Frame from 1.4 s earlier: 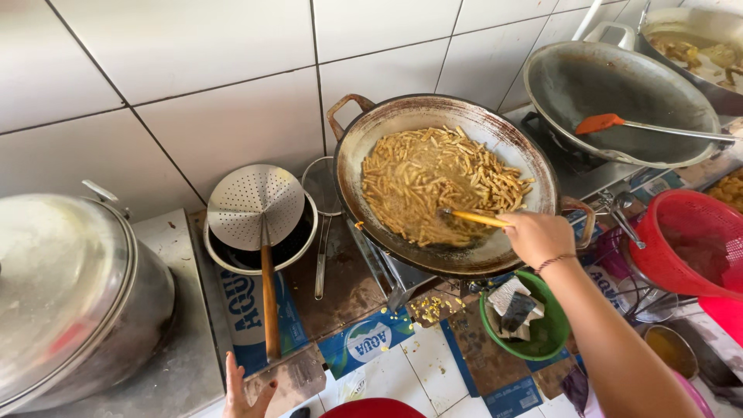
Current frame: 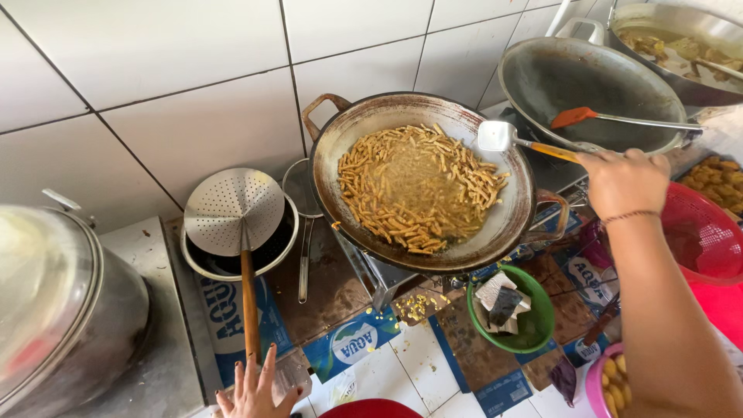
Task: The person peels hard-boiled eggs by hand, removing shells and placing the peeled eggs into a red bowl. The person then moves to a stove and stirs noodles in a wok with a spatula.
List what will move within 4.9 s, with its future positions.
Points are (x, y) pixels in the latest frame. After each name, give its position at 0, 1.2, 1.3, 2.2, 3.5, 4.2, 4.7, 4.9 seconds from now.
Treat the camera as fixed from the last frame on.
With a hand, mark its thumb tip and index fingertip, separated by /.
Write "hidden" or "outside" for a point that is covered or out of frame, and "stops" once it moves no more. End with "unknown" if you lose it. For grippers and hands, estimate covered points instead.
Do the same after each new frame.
metal spatula with yellow handle: (541, 149) (476, 172) (482, 173) (410, 209) (438, 183) (463, 171) (547, 160) (506, 189)
left hand: (297, 394)/(272, 348) (340, 388)/(315, 338) unknown
right hand: (598, 163)/(585, 163) (518, 183)/(514, 177) (524, 185)/(521, 178) (457, 238)/(447, 218) (473, 222)/(465, 205) (515, 198)/(513, 184) (594, 155)/(591, 159) (559, 181)/(549, 177)

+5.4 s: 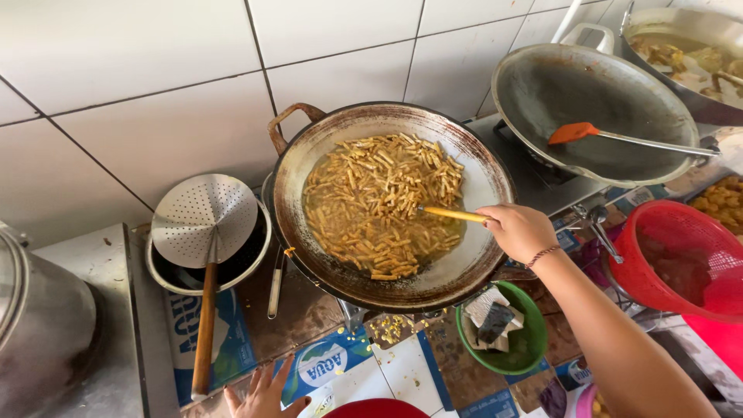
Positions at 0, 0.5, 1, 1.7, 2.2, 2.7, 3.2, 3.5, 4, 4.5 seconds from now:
metal spatula with yellow handle: (447, 212) (476, 221) (515, 222) (470, 153) (439, 143) (450, 169) (495, 213) (394, 281) (426, 281) (465, 280)
left hand: (310, 399)/(288, 357) (321, 391)/(299, 349) (324, 394)/(303, 351) (308, 402)/(288, 368) (306, 402)/(288, 373) (319, 400)/(298, 362) (285, 402)/(275, 355) (255, 407)/(258, 357) (238, 414)/(245, 366) (230, 413)/(238, 363)
right hand: (487, 223)/(481, 215) (539, 236)/(529, 224) (591, 237)/(579, 228) (514, 158)/(508, 155) (493, 154)/(484, 148) (511, 180)/(498, 175) (555, 253)/(548, 235) (465, 317)/(453, 290) (490, 319)/(481, 296) (527, 317)/(526, 298)

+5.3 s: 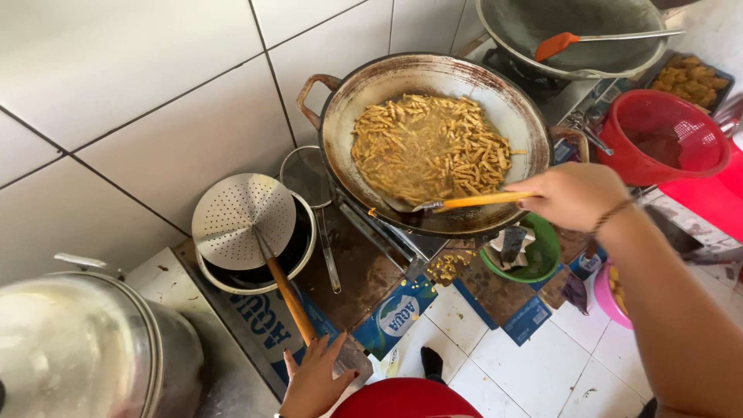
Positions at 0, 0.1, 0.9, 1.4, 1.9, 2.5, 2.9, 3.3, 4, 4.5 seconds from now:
metal spatula with yellow handle: (456, 202) (448, 193) (433, 189) (455, 203) (564, 112) (487, 105) (484, 74) (464, 87) (499, 89) (303, 255)
left hand: (356, 375)/(340, 336) (356, 375)/(340, 337) (354, 372)/(339, 333) (358, 371)/(344, 333) (362, 369)/(341, 333) (401, 365)/(365, 339) (397, 363)/(361, 341) (400, 364)/(364, 343) (406, 360)/(372, 329) (351, 409)/(330, 374)
right hand: (522, 203)/(509, 191) (503, 199)/(490, 188) (482, 207)/(467, 195) (521, 230)/(513, 214) (617, 133)/(602, 128) (526, 107)/(509, 104) (551, 80)/(529, 79) (521, 93)/(502, 91) (561, 99)/(546, 99) (370, 264)/(356, 247)

